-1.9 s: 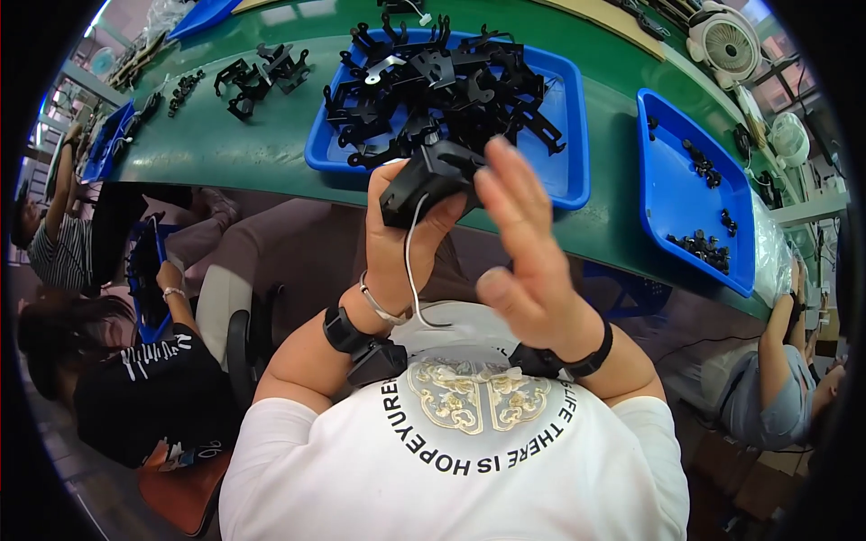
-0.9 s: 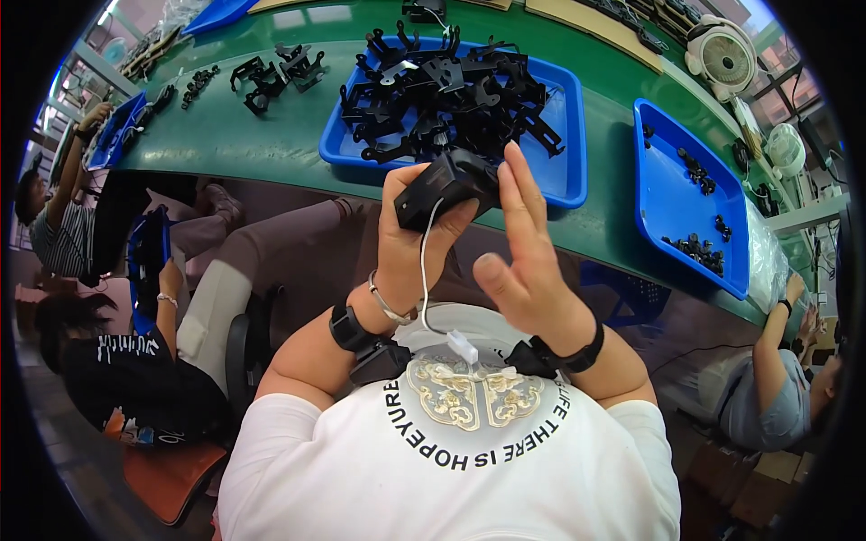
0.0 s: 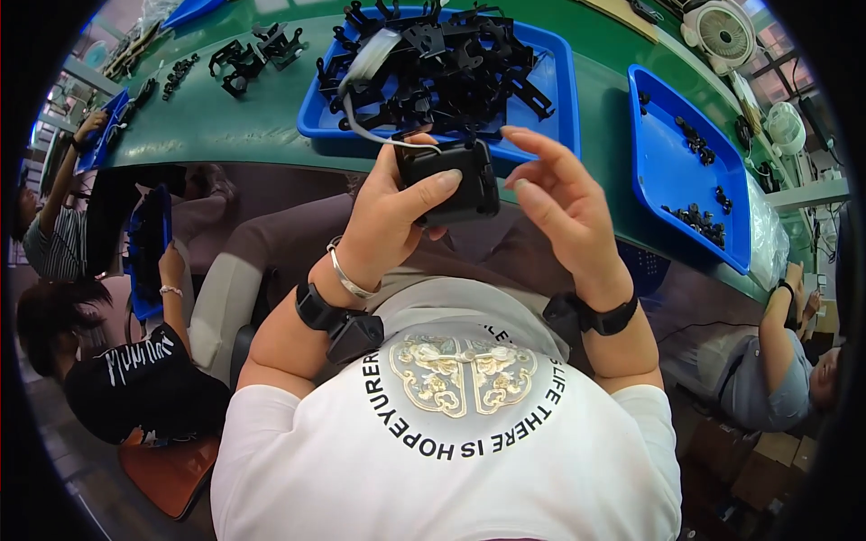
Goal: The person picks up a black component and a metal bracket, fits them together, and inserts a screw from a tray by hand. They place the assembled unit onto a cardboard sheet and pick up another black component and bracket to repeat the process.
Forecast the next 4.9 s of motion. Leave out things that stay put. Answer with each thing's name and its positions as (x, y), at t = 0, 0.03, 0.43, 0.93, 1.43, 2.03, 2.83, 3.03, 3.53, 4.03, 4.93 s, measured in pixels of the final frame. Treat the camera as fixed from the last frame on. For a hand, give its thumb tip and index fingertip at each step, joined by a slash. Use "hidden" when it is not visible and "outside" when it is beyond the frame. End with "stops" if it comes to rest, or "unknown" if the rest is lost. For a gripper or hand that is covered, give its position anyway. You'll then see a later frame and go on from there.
black wired component with attached bracket: (448, 181) (452, 183) (486, 195) (488, 196) (492, 195) (679, 51) (671, 69) stops
black component with white cable: hidden hidden hidden hidden hidden (646, 9) (646, 9) (651, 18) (640, 6) outside (446, 240)
left hand: (449, 174)/(432, 142) (453, 178)/(438, 146) (453, 178)/(460, 145) (442, 167)/(466, 146) (451, 169)/(470, 154) (288, 111)/(282, 93) (255, 140)/(253, 130) (253, 147)/(250, 138) (257, 136)/(241, 132) (352, 146)/(365, 109) (410, 227)/(473, 193)
right hand: (541, 180)/(529, 127) (532, 185)/(521, 133) (525, 209)/(513, 159) (535, 196)/(519, 156) (541, 194)/(527, 154) (704, 42)/(686, 36) (664, 26)/(677, 37) (642, 14)/(661, 20) outside (624, 30)/outside (474, 275)/(400, 180)

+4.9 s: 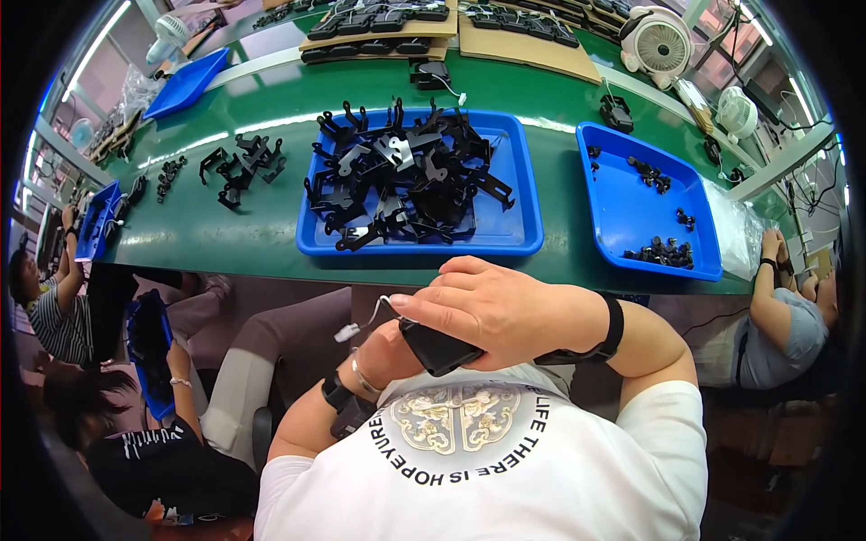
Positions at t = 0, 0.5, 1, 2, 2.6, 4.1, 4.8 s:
black component with white cable: (438, 341) (428, 334) (414, 328) (402, 278) (413, 306) (389, 256) (421, 298)
black metal U-shaped bracket: (495, 188) (495, 188) (497, 182) (491, 279) (471, 311) (410, 293) (423, 339)
left hand: (408, 336)/(453, 293) (419, 356)/(433, 308) (404, 346)/(417, 302) (391, 284)/(389, 244) (424, 318)/(408, 276) (380, 262)/(359, 227) (414, 288)/(413, 257)
right hand: (465, 361)/(395, 304) (496, 168)/(489, 149) (499, 145)/(492, 134) (507, 249)/(483, 235) (476, 285)/(456, 277) (459, 275)/(469, 252) (581, 164)/(586, 164)

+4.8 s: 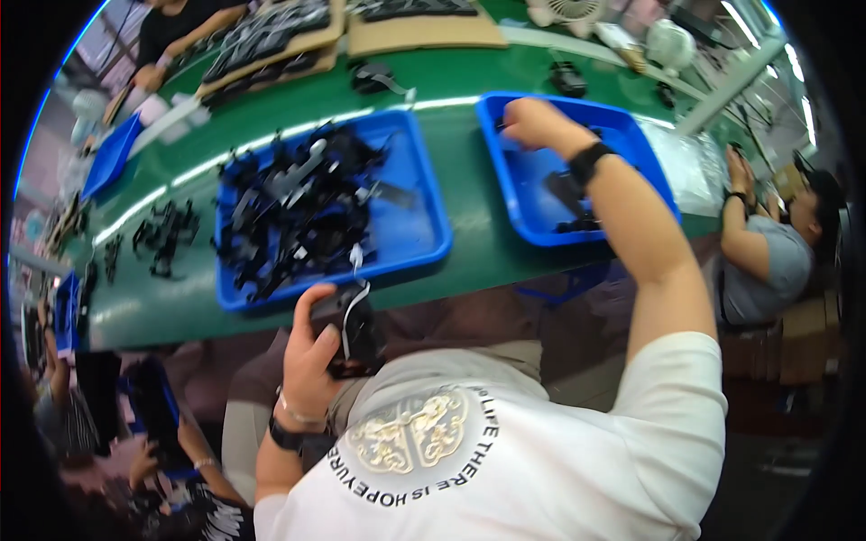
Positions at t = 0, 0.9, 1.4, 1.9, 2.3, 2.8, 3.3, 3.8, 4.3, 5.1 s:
black component with white cable: (346, 326) (351, 321) (361, 320) (367, 318) (365, 310) (366, 321) (357, 316) (358, 313) (359, 316) (326, 299)
black metal U-shaped bracket: (356, 368) (371, 367) (378, 367) (384, 361) (384, 349) (383, 363) (379, 356) (380, 350) (385, 349) (355, 322)
small black knob screw: hidden (388, 317) (400, 314) (398, 307) (397, 302) (395, 317) (391, 306) (397, 300) hidden hidden
left hand: (331, 322)/(329, 286) (353, 327)/(337, 285) (364, 329)/(349, 282) (377, 333)/(353, 285) (365, 314)/(353, 280) (375, 324)/(356, 289) (359, 320)/(342, 286) (367, 323)/(341, 284) (362, 314)/(350, 286) (327, 304)/(308, 282)
right hand: (504, 134)/(510, 132) (396, 327)/(393, 302) (403, 328)/(401, 307) (403, 318)/(418, 307) (393, 284)/(400, 290) (390, 314)/(402, 307) (390, 310)/(405, 308) (386, 308)/(390, 283) (385, 312)/(381, 269) (379, 324)/(359, 273)

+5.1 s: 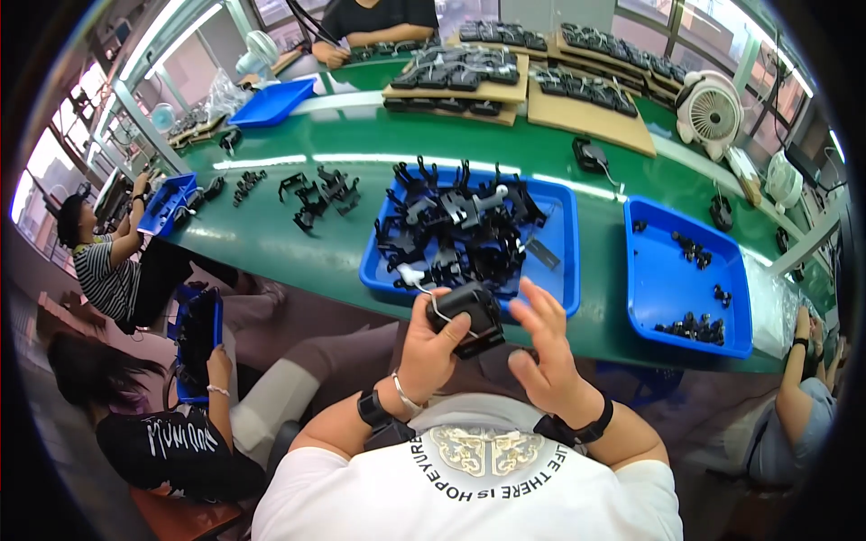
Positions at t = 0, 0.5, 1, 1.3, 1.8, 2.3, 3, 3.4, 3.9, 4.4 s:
black component with white cable: (464, 314) (494, 319) (487, 324) (471, 313) (471, 330) (482, 332) (468, 318) (464, 320) (459, 315) (467, 321)
black metal U-shaped bracket: (480, 342) (500, 353) (490, 357) (483, 342) (492, 359) (502, 360) (492, 346) (483, 354) (481, 351) (494, 355)
left hand: (465, 317)/(453, 293) (494, 326)/(482, 298) (490, 332)/(479, 300) (479, 322)/(465, 293) (473, 337)/(456, 312) (482, 339)/(468, 316) (471, 328)/(454, 304) (468, 330)/(449, 305) (463, 325)/(443, 297) (470, 335)/(449, 306)
right hand: (507, 349)/(509, 301) (520, 311)/(536, 322) (513, 311)/(523, 313) (510, 329)/(498, 297) (519, 374)/(519, 318) (536, 400)/(520, 348) (531, 378)/(510, 322) (517, 368)/(507, 304) (513, 386)/(499, 323) (516, 376)/(514, 310)

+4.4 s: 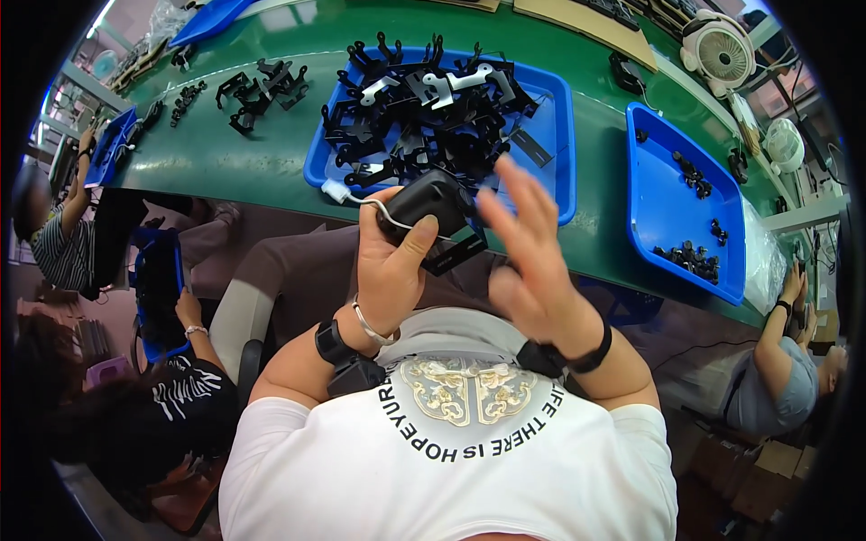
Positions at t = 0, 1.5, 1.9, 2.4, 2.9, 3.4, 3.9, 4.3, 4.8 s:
black component with white cable: (425, 211) (456, 254) (473, 258) (496, 293) (467, 298) (465, 262) (456, 264) (449, 258) (457, 261)
black metal U-shaped bracket: (457, 252) (464, 301) (485, 307) (496, 321) (480, 288) (457, 216) (443, 229) (452, 232) (452, 236)
small black knob screw: hidden hidden hidden hidden hidden (644, 212) (496, 260) (489, 257) (501, 260)
left hand: (428, 227)/(404, 195) (456, 259)/(447, 227) (465, 282)/(452, 232) (485, 314)/(494, 249) (460, 303)/(471, 249) (454, 249)/(469, 218) (446, 249)/(449, 219) (446, 248)/(443, 218) (459, 261)/(458, 224)
right hand: (482, 277)/(480, 197) (491, 260)/(497, 220) (502, 264)/(506, 223) (551, 249)/(547, 224) (629, 168)/(624, 157) (641, 220)/(643, 201) (504, 268)/(504, 244) (489, 269)/(501, 264) (492, 271)/(506, 263)

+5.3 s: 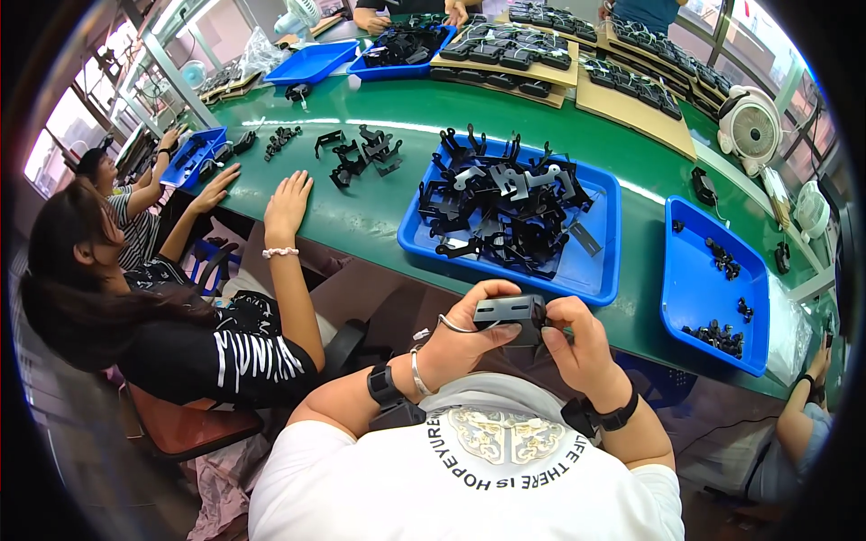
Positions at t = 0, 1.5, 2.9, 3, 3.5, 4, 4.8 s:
black component with white cable: (511, 325) (520, 327) (484, 285) (481, 283) (478, 281) (480, 282) hidden
black metal U-shaped bracket: (505, 310) (511, 321) (466, 279) (462, 278) (461, 276) (462, 277) hidden
small black knob screw: (547, 322) (555, 328) (521, 277) (517, 273) hidden hidden hidden
left hand: (515, 330)/(513, 292) (524, 347)/(524, 310) (490, 296)/(474, 265) stops
right hand: (551, 325)/(558, 319) (557, 318)/(547, 310) (515, 336)/(529, 269) (519, 325)/(531, 262) (534, 333)/(531, 274) unknown

